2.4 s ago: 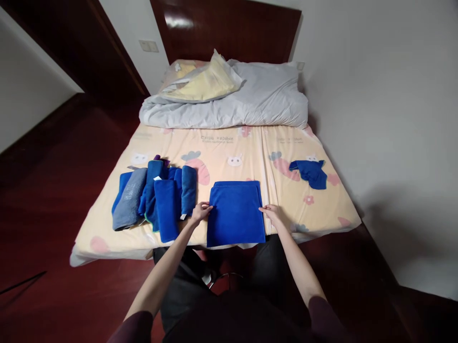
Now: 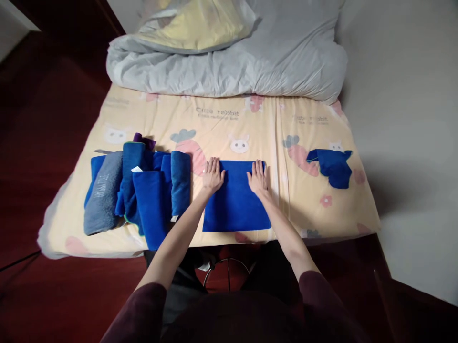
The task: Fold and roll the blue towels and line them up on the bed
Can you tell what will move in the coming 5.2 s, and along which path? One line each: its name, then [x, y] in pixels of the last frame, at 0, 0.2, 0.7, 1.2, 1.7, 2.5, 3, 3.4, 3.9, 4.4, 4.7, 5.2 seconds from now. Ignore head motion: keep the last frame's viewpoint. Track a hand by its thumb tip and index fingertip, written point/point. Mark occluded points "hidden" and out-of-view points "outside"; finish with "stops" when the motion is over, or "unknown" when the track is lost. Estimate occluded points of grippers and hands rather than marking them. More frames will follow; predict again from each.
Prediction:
blue towel with white tag: [236, 195] [238, 195] [238, 198] [237, 201] [238, 202] [235, 209] [236, 208] [236, 210] stops
left hand: [226, 174]/[221, 161] [230, 200]/[229, 185] [226, 222]/[224, 206] [203, 235]/[204, 226] [209, 231]/[207, 231] [207, 236]/[204, 234] [208, 230]/[202, 229] [204, 225]/[205, 223] [205, 226]/[205, 225] [203, 228]/[203, 228] [203, 228]/[203, 226] [214, 240]/[216, 226]
right hand: [247, 175]/[251, 164] [241, 200]/[241, 186] [247, 220]/[249, 205] [274, 228]/[273, 224] [269, 230]/[269, 228] [269, 237]/[269, 226] [266, 228]/[266, 225] [266, 227]/[268, 222] [266, 225]/[268, 223] [267, 224]/[268, 225] [268, 223]/[268, 224] [259, 239]/[254, 229]

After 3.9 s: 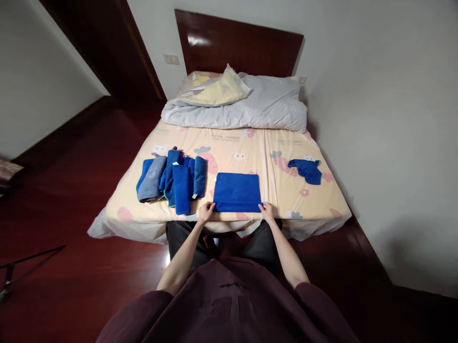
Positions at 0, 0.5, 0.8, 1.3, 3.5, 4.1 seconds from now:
left hand: [215, 204]/[214, 206] [213, 205]/[212, 208] [213, 205]/[212, 206] [220, 214]/[222, 206] [213, 205]/[212, 206] [212, 207]/[214, 202]
right hand: [258, 204]/[260, 205] [259, 205]/[260, 207] [260, 204]/[260, 206] [253, 213]/[249, 206] unknown

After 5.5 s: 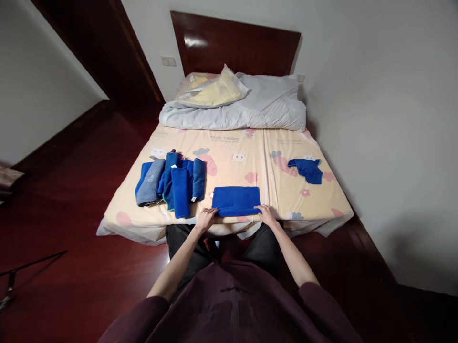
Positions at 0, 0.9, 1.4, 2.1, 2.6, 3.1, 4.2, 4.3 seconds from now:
blue towel with white tag: [236, 201] [236, 204] [236, 205] [237, 205] [237, 205] [237, 204] [235, 211] [235, 211]

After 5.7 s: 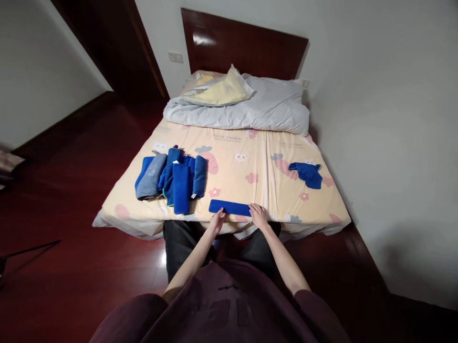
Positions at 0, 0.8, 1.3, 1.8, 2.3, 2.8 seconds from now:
blue towel with white tag: [233, 208] [226, 203] [212, 190] [201, 190] [202, 189] [203, 187]
left hand: [224, 207]/[222, 212] [219, 188]/[220, 185] [220, 186]/[217, 183] [204, 186]/[203, 178] [206, 188]/[203, 178] [209, 184]/[203, 175]
right hand: [250, 210]/[247, 205] [234, 215]/[236, 210] unknown

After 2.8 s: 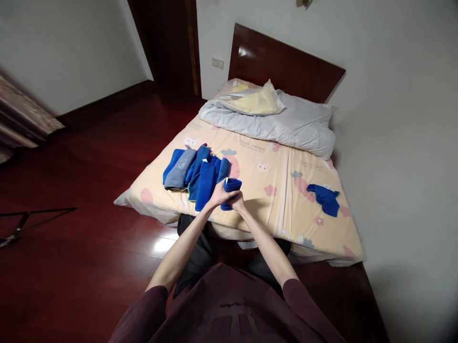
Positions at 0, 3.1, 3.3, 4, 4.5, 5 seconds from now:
blue towel with green trim: [326, 198] [277, 243] [282, 250] [280, 241] [287, 234] [286, 235]
left hand: [239, 191]/[235, 181] [269, 249]/[274, 248] [273, 246]/[274, 246] [282, 226]/[280, 224] [280, 198]/[277, 201] [276, 195]/[271, 198]
right hand: [223, 195]/[225, 190] [278, 252]/[276, 249] [284, 243]/[282, 240] [302, 237]/[298, 234] [298, 232]/[299, 219] [304, 239]/[291, 218]

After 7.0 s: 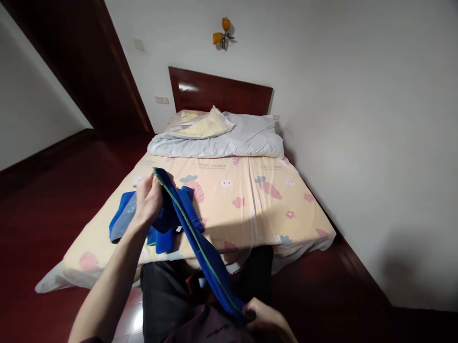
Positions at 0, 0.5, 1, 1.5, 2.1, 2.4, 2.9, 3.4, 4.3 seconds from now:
blue towel with green trim: [200, 248] [218, 234] [240, 201] [255, 224] [255, 176] [253, 187] [253, 209] [253, 213] [250, 213]
left hand: [163, 170]/[172, 183] [165, 153]/[163, 166] [174, 165]/[174, 172] [190, 189]/[190, 193] [202, 160]/[201, 162] [206, 192]/[206, 192] [213, 234]/[216, 234] [214, 238]/[213, 240] [228, 224]/[233, 218]

